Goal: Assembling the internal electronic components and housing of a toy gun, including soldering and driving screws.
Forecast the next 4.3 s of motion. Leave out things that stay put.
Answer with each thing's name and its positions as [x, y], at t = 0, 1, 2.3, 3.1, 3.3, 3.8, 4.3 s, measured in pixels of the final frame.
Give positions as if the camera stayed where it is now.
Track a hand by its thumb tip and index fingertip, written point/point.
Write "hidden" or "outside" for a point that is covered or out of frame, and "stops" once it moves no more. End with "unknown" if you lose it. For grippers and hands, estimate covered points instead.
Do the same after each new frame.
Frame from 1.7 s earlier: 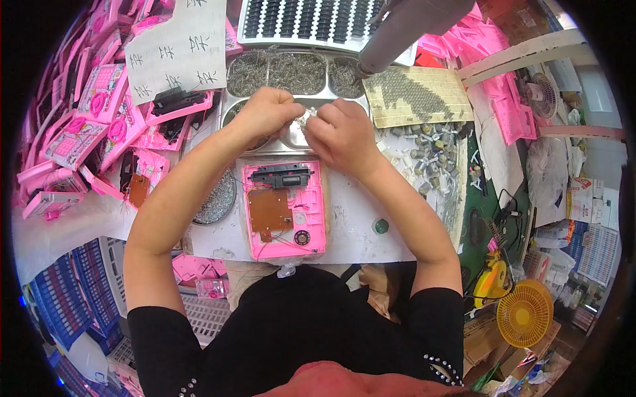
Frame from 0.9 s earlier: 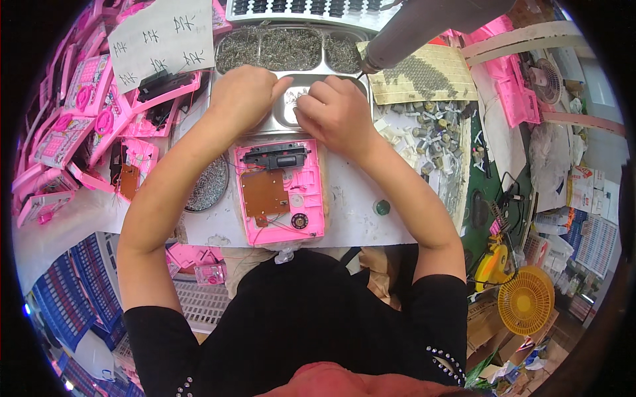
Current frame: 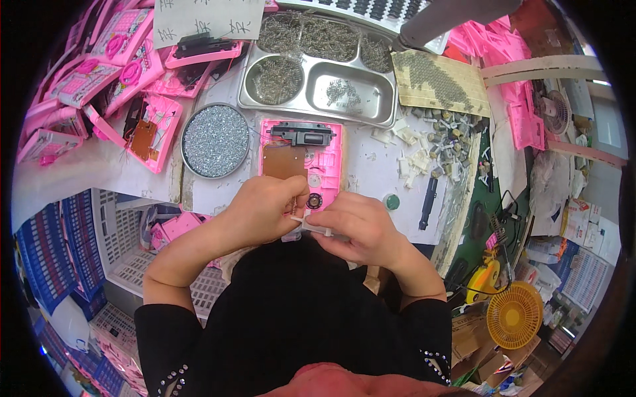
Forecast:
white plastic latch piece: [316, 227] [330, 240] [392, 196] [341, 183] [331, 182] [318, 179] [333, 181]
small metal spring: [296, 218] [312, 238] [369, 186] [320, 181] [313, 181] hidden hidden
left hand: [301, 212]/[299, 201] [306, 245]/[303, 236] [318, 180]/[316, 173] [290, 163]/[290, 157] [294, 164]/[294, 157] [303, 181]/[307, 172] [300, 200]/[322, 184]
right hand: [319, 233]/[313, 220] [339, 254]/[326, 238] [392, 206]/[381, 186] [348, 195]/[349, 178] [340, 194]/[339, 180] [329, 189]/[327, 177] [415, 157]/[416, 150]

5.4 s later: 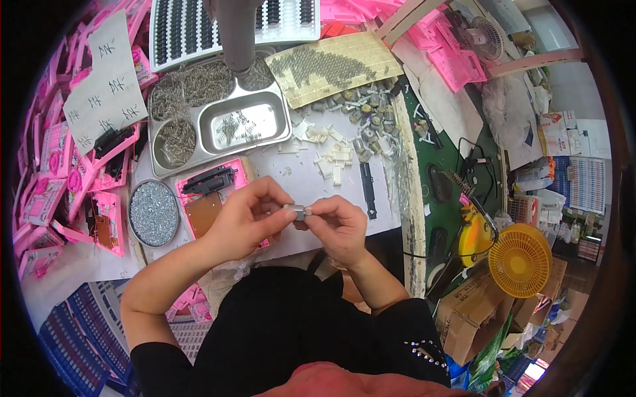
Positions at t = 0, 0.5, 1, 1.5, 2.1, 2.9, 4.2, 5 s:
small grey motor with white lever: [296, 211] [344, 213] [362, 200] [341, 201] [336, 203] [286, 239] [279, 246] [293, 236]
left hand: [291, 215]/[288, 209] [319, 187]/[313, 182] [312, 173]/[310, 168] [286, 177]/[293, 172] [261, 255]/[263, 250] [275, 254]/[270, 246] [265, 250]/[261, 243] [276, 247]/[279, 239]
right hand: [304, 220]/[305, 212] [350, 219]/[354, 208] [368, 207]/[370, 201] [341, 213]/[339, 194] [337, 211]/[335, 192] [291, 250]/[277, 226] [287, 254]/[278, 250] [300, 241]/[296, 232]

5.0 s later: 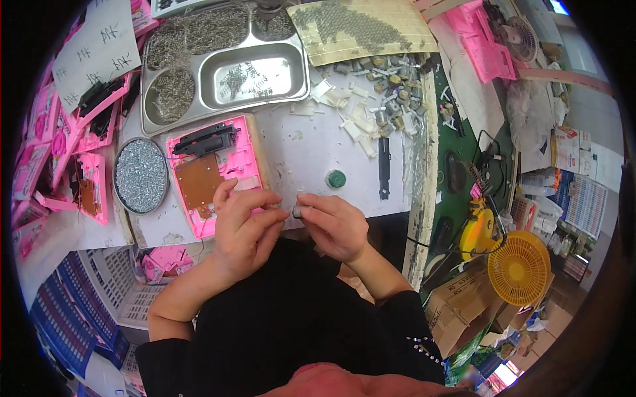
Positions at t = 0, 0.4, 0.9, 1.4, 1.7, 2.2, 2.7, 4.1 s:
small grey motor with white lever: [297, 211] [334, 211] [358, 176] [337, 174] [278, 170] [274, 164] [254, 159] hidden
left hand: [277, 222]/[282, 214] [255, 224]/[262, 213] [246, 224]/[254, 210] [232, 217]/[232, 208] [190, 192]/[187, 188] [216, 205]/[210, 198] [255, 224]/[245, 195] [213, 220]/[210, 208]
right hand: [304, 217]/[303, 208] [335, 216]/[339, 203] [351, 188]/[361, 171] [337, 183]/[342, 163] [286, 181]/[274, 159] [283, 176]/[270, 151] [266, 166]/[255, 149] [236, 166]/[224, 152]

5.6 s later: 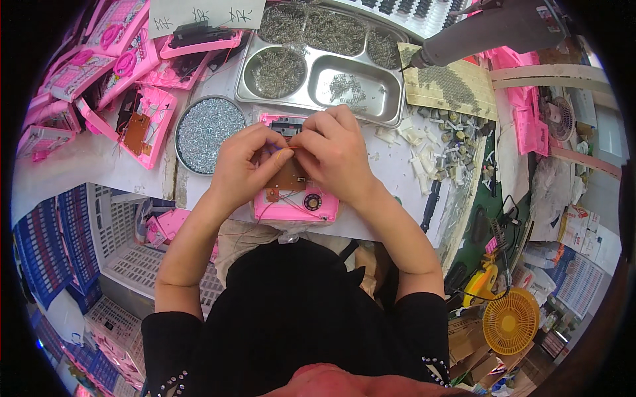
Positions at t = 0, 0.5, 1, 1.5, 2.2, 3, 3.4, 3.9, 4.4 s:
black-handled soldering iron: [500, 248] [500, 248] [500, 248] [500, 248] [502, 252] [400, 226] [391, 220] [394, 221] [389, 219]
left hand: [288, 154]/[282, 144] [272, 145]/[271, 136] [319, 162]/[330, 154] [314, 162]/[316, 161] [314, 169]/[316, 160] stops
right hand: [301, 150]/[298, 141] [323, 152]/[326, 147] [333, 167]/[335, 161] [350, 198]/[354, 192] [505, 252]/[503, 252] [369, 223]/[378, 208] [359, 215]/[367, 201] [363, 216]/[372, 202] [357, 213]/[366, 199]

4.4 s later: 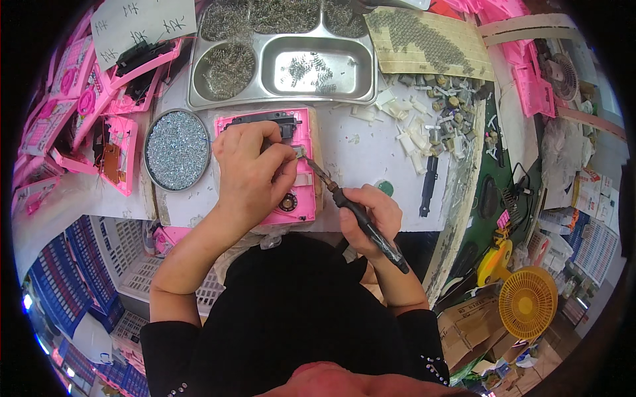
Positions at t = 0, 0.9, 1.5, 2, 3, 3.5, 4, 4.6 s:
left hand: [287, 164]/[287, 157] [291, 161]/[289, 152] [291, 157]/[287, 152] [292, 156]/[291, 150] [292, 156]/[290, 151] [292, 156]/[290, 151] [293, 155]/[289, 151] [232, 163]/[223, 146]

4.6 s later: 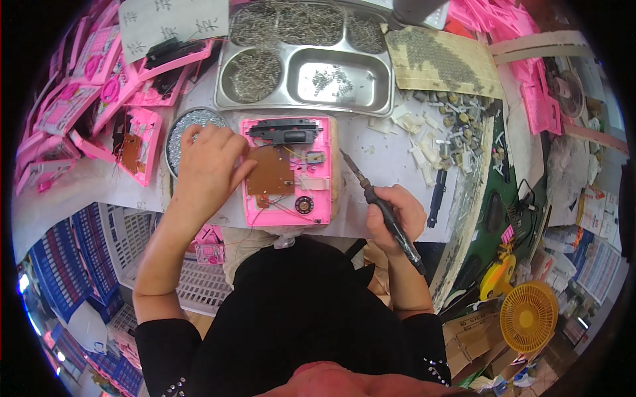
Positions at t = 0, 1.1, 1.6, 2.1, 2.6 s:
black-handled soldering iron: [389, 218] [348, 183] [325, 163] [325, 173] [318, 179]
left hand: [252, 164]/[245, 147] [288, 153]/[287, 150] [288, 158]/[285, 152] [286, 158]/[284, 149] [278, 153]/[280, 149]
right hand: [366, 203]/[377, 190] [315, 166]/[328, 139] [296, 152]/[302, 118] [299, 155]/[304, 124] [303, 162]/[302, 133]

